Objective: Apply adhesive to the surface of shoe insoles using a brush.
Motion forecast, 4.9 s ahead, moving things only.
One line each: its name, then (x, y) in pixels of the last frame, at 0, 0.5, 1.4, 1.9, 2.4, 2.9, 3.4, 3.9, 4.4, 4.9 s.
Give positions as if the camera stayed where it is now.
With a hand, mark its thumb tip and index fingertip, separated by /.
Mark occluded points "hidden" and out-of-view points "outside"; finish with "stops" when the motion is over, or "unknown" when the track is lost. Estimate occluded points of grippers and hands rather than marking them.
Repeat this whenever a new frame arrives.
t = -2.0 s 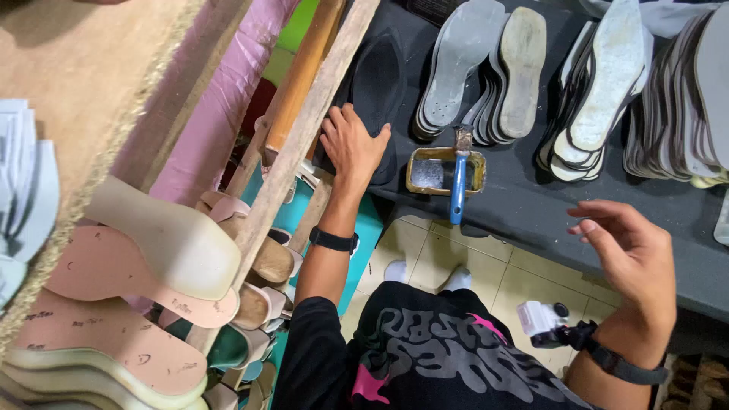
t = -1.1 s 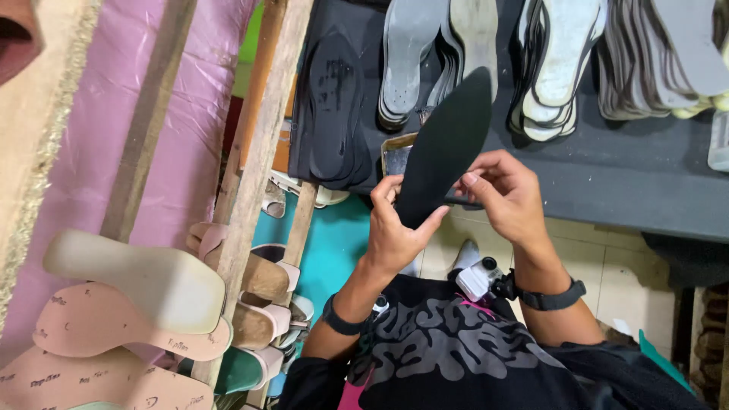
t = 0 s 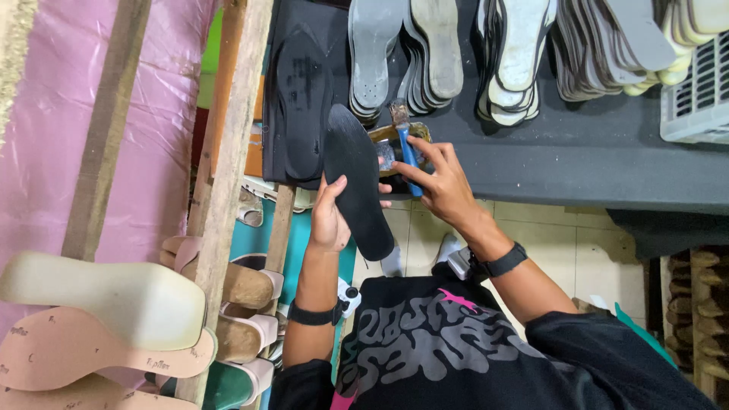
black pointed insole: (357, 182) (346, 183) (346, 183) (354, 188) (361, 187) (379, 189) (376, 185) (379, 200) (369, 201) (375, 182)
blue-handled brush: (407, 148) (453, 154) (430, 163) (465, 144) (444, 161) (458, 151) (397, 214) (406, 182) (417, 219) (416, 267)
left hand: (343, 177)/(357, 150) (317, 175)/(353, 157) (328, 176)/(358, 158) (311, 172)/(366, 158) (325, 171)/(376, 161) (352, 173)/(392, 162) (316, 171)/(392, 157) (310, 180)/(391, 162) (292, 177)/(390, 172) (320, 145)/(399, 143)
right hand: (421, 185)/(396, 163) (452, 165)/(454, 158) (423, 172)/(424, 166) (481, 137)/(475, 133) (442, 161)/(442, 153) (459, 156)/(459, 142) (394, 229)/(396, 219) (402, 196)/(405, 187) (411, 237)/(411, 229) (417, 286)/(412, 276)

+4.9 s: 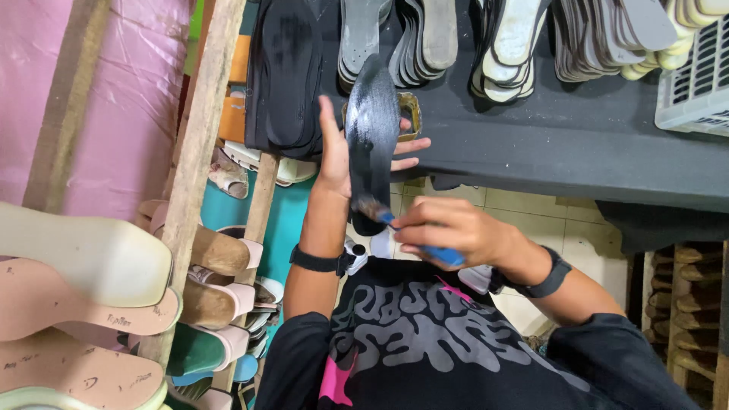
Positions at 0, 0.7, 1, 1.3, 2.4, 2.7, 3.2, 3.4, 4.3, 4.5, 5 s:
black pointed insole: (371, 142) (393, 122) (410, 115) (397, 107) (412, 101) (415, 85) (446, 89) (451, 92) (461, 137) (463, 142) (434, 133)
blue-handled brush: (408, 230) (420, 223) (421, 171) (402, 228) (476, 183) (444, 220) (480, 214) (483, 205) (557, 170) (576, 167) (457, 219)
left hand: (317, 99)/(399, 103) (373, 75)/(421, 88) (391, 67)/(440, 83) (375, 57)/(429, 72) (387, 49)/(449, 69) (390, 37)/(452, 52) (426, 37)/(489, 58) (433, 41)/(495, 62) (449, 88)/(502, 105) (452, 92)/(505, 112) (415, 87)/(468, 101)
right hand: (406, 244)/(401, 233) (414, 236)/(413, 226) (413, 189)/(420, 176) (400, 247)/(396, 232) (463, 188)/(471, 181) (437, 227)/(441, 220) (473, 215)/(477, 207) (475, 208)/(478, 198) (541, 172)/(559, 163) (558, 166)/(582, 162) (448, 228)/(452, 221)

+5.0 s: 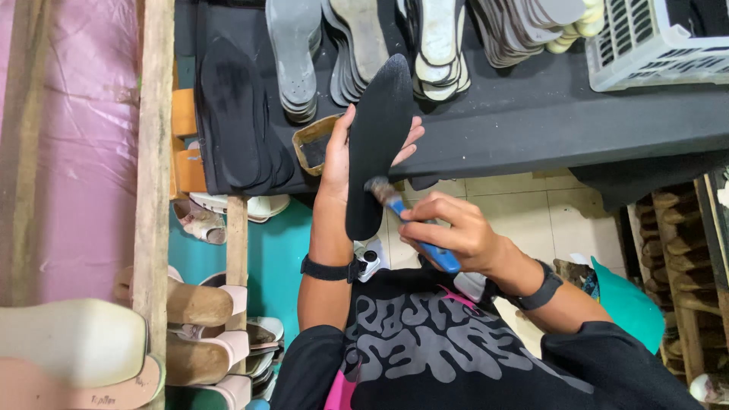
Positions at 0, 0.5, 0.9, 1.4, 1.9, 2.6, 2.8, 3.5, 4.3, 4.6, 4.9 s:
black pointed insole: (378, 145) (361, 148) (351, 152) (379, 149) (400, 126) (462, 101) (482, 101) (514, 119) (505, 124) (464, 133) (390, 143)
blue-handled brush: (412, 224) (422, 169) (407, 200) (443, 130) (443, 160) (537, 100) (564, 115) (636, 80) (651, 62) (553, 106) (479, 175)
left hand: (348, 106)/(403, 107) (331, 111)/(379, 103) (320, 114)/(372, 111) (357, 111)/(401, 108) (376, 83)/(420, 85) (442, 59)/(484, 72) (463, 59)/(495, 65) (503, 76)/(527, 88) (493, 82)/(510, 87) (432, 97)/(470, 102) (335, 117)/(393, 102)
right hand: (407, 235)/(407, 228) (414, 173)/(420, 166) (400, 210)/(402, 203) (433, 134)/(434, 129) (437, 178)/(439, 163) (527, 117)/(536, 99) (555, 128)/(559, 116) (618, 97)/(637, 78) (638, 68)/(650, 59) (542, 111)/(557, 100) (473, 189)/(473, 179)

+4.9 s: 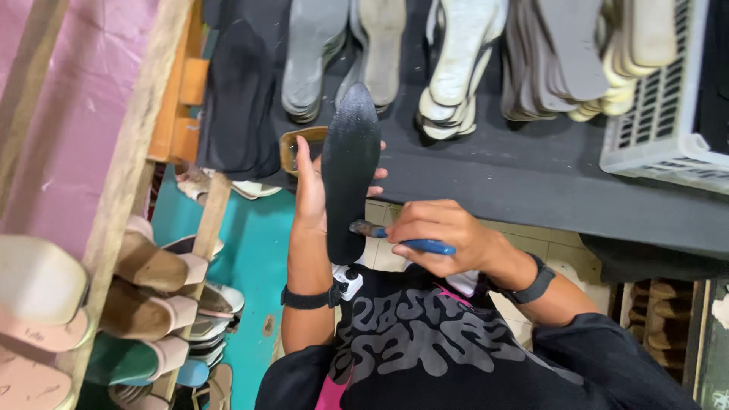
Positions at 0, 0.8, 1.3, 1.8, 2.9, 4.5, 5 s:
black pointed insole: (350, 173) (249, 162) (340, 167) (574, 226) hidden hidden hidden
blue-handled brush: (402, 237) (335, 148) (305, 135) stops
left hand: (296, 137)/(366, 133) (210, 134)/(264, 126) (310, 127)/(364, 135) (588, 178)/(604, 207) (670, 125)/(667, 145) (449, 164)/(461, 155) (273, 182)/(289, 175)
right hand: (396, 248)/(396, 238) (338, 178)/(316, 153) (396, 186)/(387, 154) (624, 232)/(652, 203) outside outside (590, 186)/(578, 167)

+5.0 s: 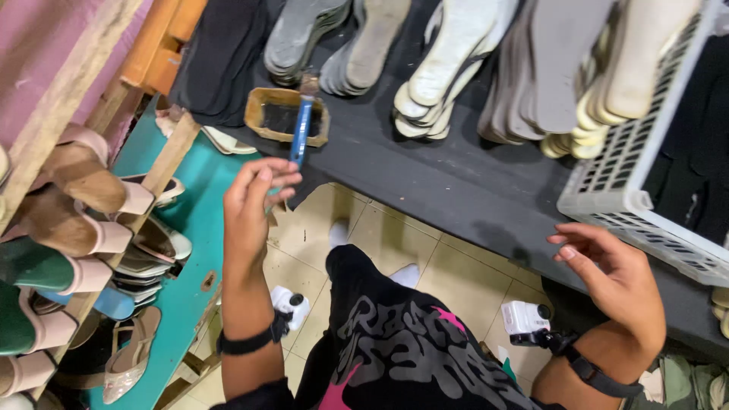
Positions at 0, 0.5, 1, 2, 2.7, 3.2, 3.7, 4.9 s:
blue-handled brush: (303, 121) (303, 121) (303, 121) (303, 121) (314, 121) (292, 128) (327, 128) (300, 98)
black pointed insole: (222, 48) (222, 48) (229, 44) (233, 131) (205, 113) (207, 118) (214, 119) (267, 131)
left hand: (264, 169)/(282, 166) (228, 83)/(199, 59) (236, 74)/(204, 54) (229, 139)/(247, 119) (198, 145)/(215, 78) (204, 121)/(228, 96) (194, 103)/(237, 94) (238, 101)/(290, 103)
right hand: (565, 253)/(559, 232) (419, 164)/(422, 150) (360, 147)/(366, 132) (310, 164)/(288, 127) (309, 124)/(306, 111) (281, 132)/(279, 123) (322, 127)/(328, 119) (283, 96)/(295, 86)

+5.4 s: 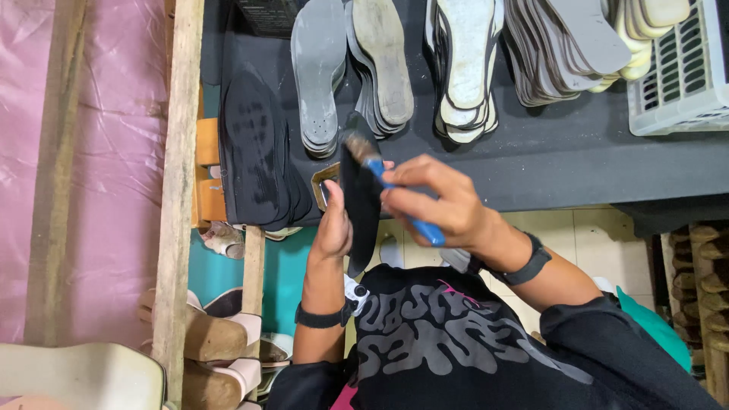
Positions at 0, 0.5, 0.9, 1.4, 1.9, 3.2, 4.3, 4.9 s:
blue-handled brush: (393, 188) (419, 149) (382, 229) (383, 234) (389, 202) (382, 219) (383, 264) (396, 225)
black pointed insole: (360, 196) (365, 191) (354, 192) (354, 192) (354, 194) (352, 146) (343, 138) (348, 139)
left hand: (325, 179)/(375, 161) (314, 177)/(381, 156) (280, 175)/(371, 157) (274, 171)/(373, 154) (319, 159)/(368, 147) (316, 107)/(370, 100) (304, 99)/(359, 89) (307, 98)/(364, 85)
right hand: (387, 196)/(390, 190) (411, 151)/(415, 140) (388, 250)/(375, 237) (392, 252)/(380, 237) (388, 213)/(384, 203) (377, 231)/(379, 225) (390, 287)/(378, 273) (399, 241)/(392, 231)

